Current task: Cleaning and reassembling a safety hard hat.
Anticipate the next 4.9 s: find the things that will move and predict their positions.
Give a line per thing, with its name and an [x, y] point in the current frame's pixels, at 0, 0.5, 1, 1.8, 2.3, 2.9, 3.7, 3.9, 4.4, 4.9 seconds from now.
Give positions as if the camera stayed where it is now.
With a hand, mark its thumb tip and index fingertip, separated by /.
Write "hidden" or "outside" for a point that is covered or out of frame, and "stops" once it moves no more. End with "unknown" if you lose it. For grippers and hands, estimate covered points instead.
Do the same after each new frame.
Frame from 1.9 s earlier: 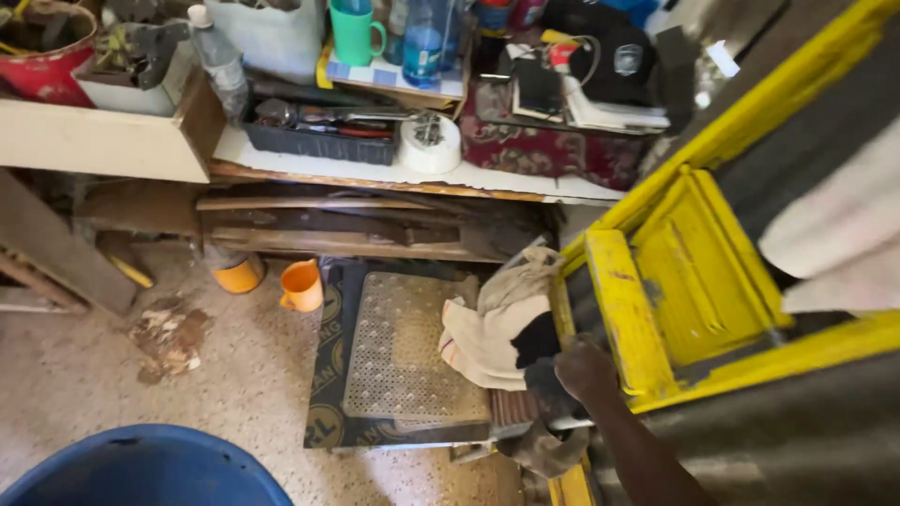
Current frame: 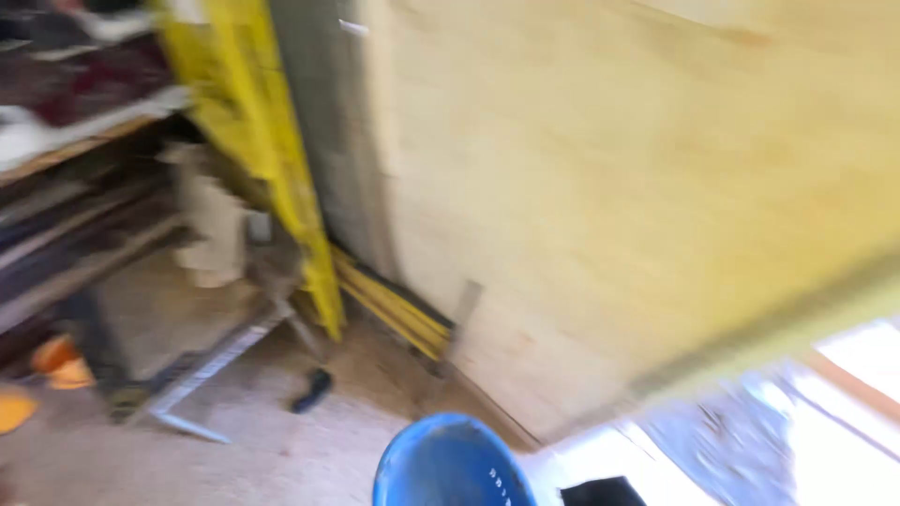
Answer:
blue hard hat shell: hidden hidden [858, 452] outside [878, 397] [834, 365] [814, 344] [818, 343] [819, 358] [825, 366]
black cloth: hidden outside outside outside outside outside [856, 354] [855, 344] [861, 375] [817, 334]

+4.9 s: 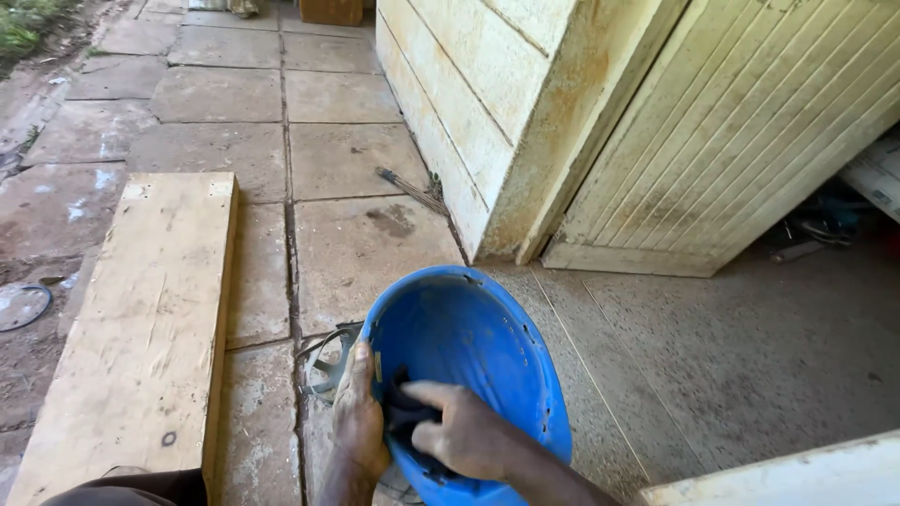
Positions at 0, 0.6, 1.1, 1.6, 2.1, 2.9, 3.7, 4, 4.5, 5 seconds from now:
blue hard hat shell: [464, 377] [478, 363] [481, 359] [491, 370] [473, 372] [477, 368] [481, 360] [469, 364] [478, 371] [466, 372]
black cloth: [408, 419] [418, 375] [415, 288] [425, 310] [392, 330] [429, 296] [465, 284] [420, 321] [464, 421] [431, 444]
left hand: [356, 345]/[383, 332] [378, 346]/[386, 315] [402, 376]/[382, 317] [411, 383]/[389, 323] [399, 387]/[377, 339] [410, 384]/[386, 321] [409, 381]/[381, 310] [407, 385]/[368, 308] [400, 377]/[375, 310] [394, 374]/[379, 317]
right hand: [412, 436]/[398, 396] [410, 361]/[405, 355] [411, 283]/[422, 276] [431, 295]/[439, 295] [396, 310]/[406, 311] [419, 316]/[433, 304] [445, 275]/[482, 261] [428, 318]/[449, 287] [473, 443]/[470, 424] [442, 458]/[430, 438]

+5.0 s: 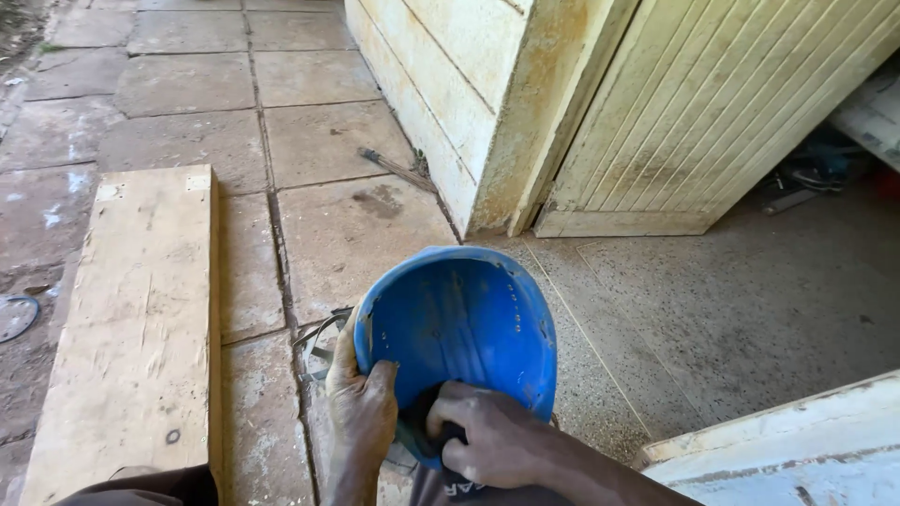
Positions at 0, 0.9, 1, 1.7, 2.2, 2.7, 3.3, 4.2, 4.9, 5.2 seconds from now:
blue hard hat shell: [457, 354] [467, 342] [467, 344] [476, 340] [452, 353] [447, 343] [450, 343] [426, 334] [442, 336] [438, 342]
black cloth: [426, 429] [462, 419] [455, 399] [488, 340] [451, 428] [415, 376] [402, 301] [487, 421] [506, 274] [521, 362]
left hand: [384, 363]/[365, 306] [391, 367]/[377, 294] [394, 366]/[385, 288] [405, 361]/[404, 280] [371, 364]/[367, 289] [373, 362]/[359, 302] [372, 354]/[358, 293] [368, 350]/[353, 296] [381, 352]/[378, 293] [367, 348]/[359, 287]
right hand: [438, 442]/[425, 423] [434, 481]/[448, 409] [417, 471]/[459, 380] [471, 395]/[487, 332] [442, 495]/[444, 425] [399, 351]/[412, 298] [411, 289]/[410, 279] [483, 459]/[482, 445] [503, 263]/[522, 254] [522, 322]/[524, 325]

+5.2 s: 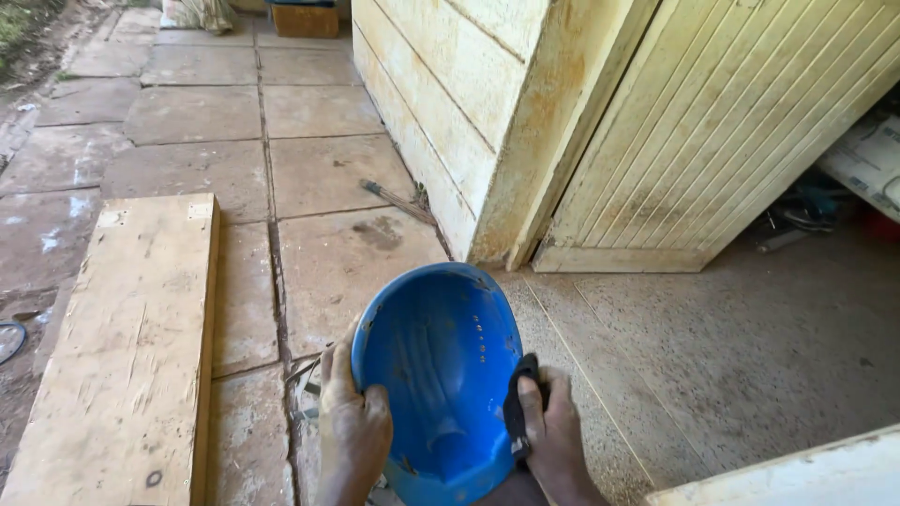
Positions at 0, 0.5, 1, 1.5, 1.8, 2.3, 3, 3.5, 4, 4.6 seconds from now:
blue hard hat shell: [437, 382] [458, 373] [450, 382] [477, 399] [464, 428] [458, 429] [399, 434] [439, 413] [428, 411] [427, 406]
black cloth: [522, 403] [311, 323] [509, 324] [475, 302] [419, 367] [523, 495] [601, 471] [511, 387] [503, 363] [513, 340]
left hand: [365, 388]/[360, 325] [393, 391]/[388, 326] [378, 393]/[378, 317] [395, 337]/[388, 319] [399, 328]/[418, 305] [425, 355]/[409, 384] [307, 323]/[308, 379] [405, 381]/[373, 413] [393, 377]/[374, 407] [384, 383]/[374, 380]
right hand: [523, 363]/[525, 365] [333, 359]/[331, 347] [503, 303]/[521, 290] [476, 284]/[467, 282] [419, 363]/[423, 356] outside/[532, 504] [596, 424]/[589, 422] [497, 336]/[503, 342] [490, 356]/[488, 342] [487, 326]/[495, 310]

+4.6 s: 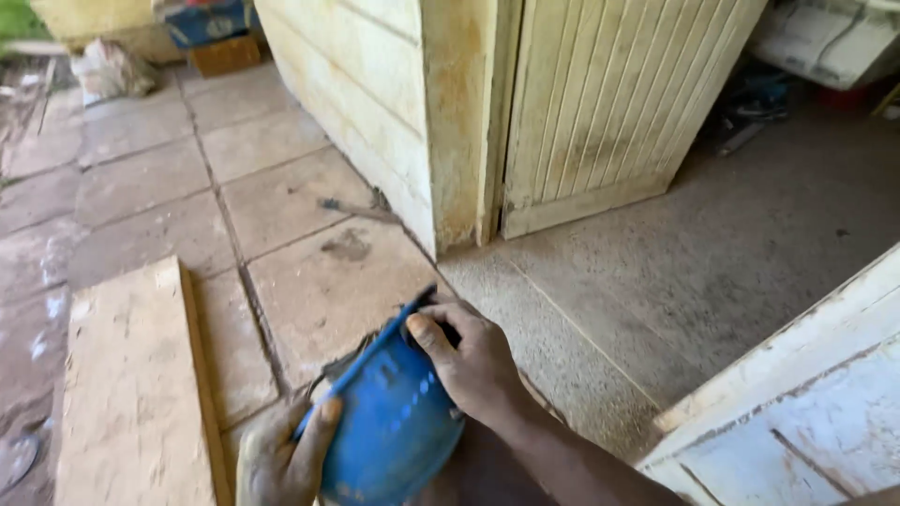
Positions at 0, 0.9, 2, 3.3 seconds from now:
blue hard hat shell: [387, 415] [392, 424] [402, 359] [368, 395]
black cloth: [439, 335] [435, 346] [385, 374] [361, 293]
left hand: [336, 407]/[333, 405] [342, 413]/[339, 438] [324, 400]/[358, 403] [287, 431]/[325, 403]
right hand: [404, 330]/[421, 310] [415, 350]/[416, 340] [346, 440]/[358, 386] [366, 300]/[376, 300]

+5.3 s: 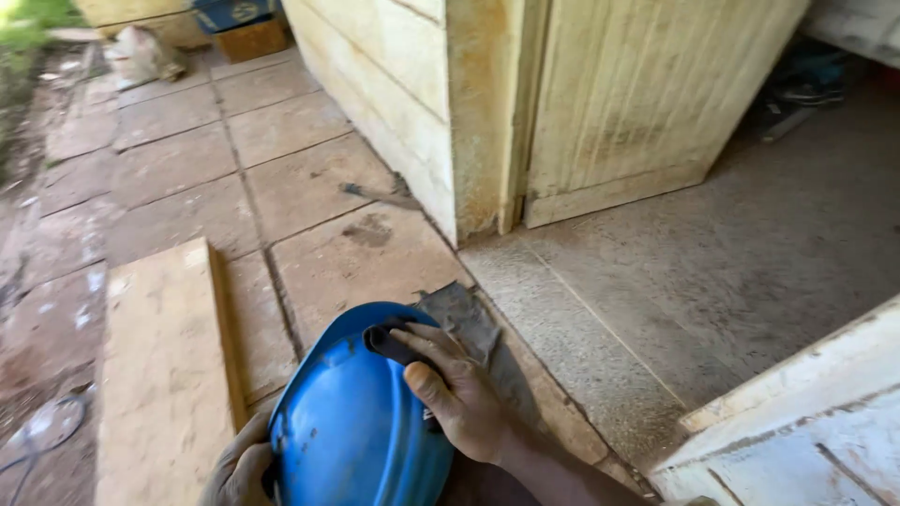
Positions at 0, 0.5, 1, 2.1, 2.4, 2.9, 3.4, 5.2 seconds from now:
blue hard hat shell: hidden [376, 417] [384, 436] [386, 434] [394, 428] [385, 427] [381, 405] hidden
black cloth: [394, 344] [408, 325] [373, 355] [390, 351] [400, 335] [385, 339] [446, 326] [501, 325]
right hand: [426, 353]/[405, 325] [387, 318]/[404, 301] [364, 359]/[370, 330] [376, 349]/[388, 329] [384, 328]/[396, 320] [382, 337]/[403, 324] [420, 318]/[430, 325] [465, 306]/[471, 300]

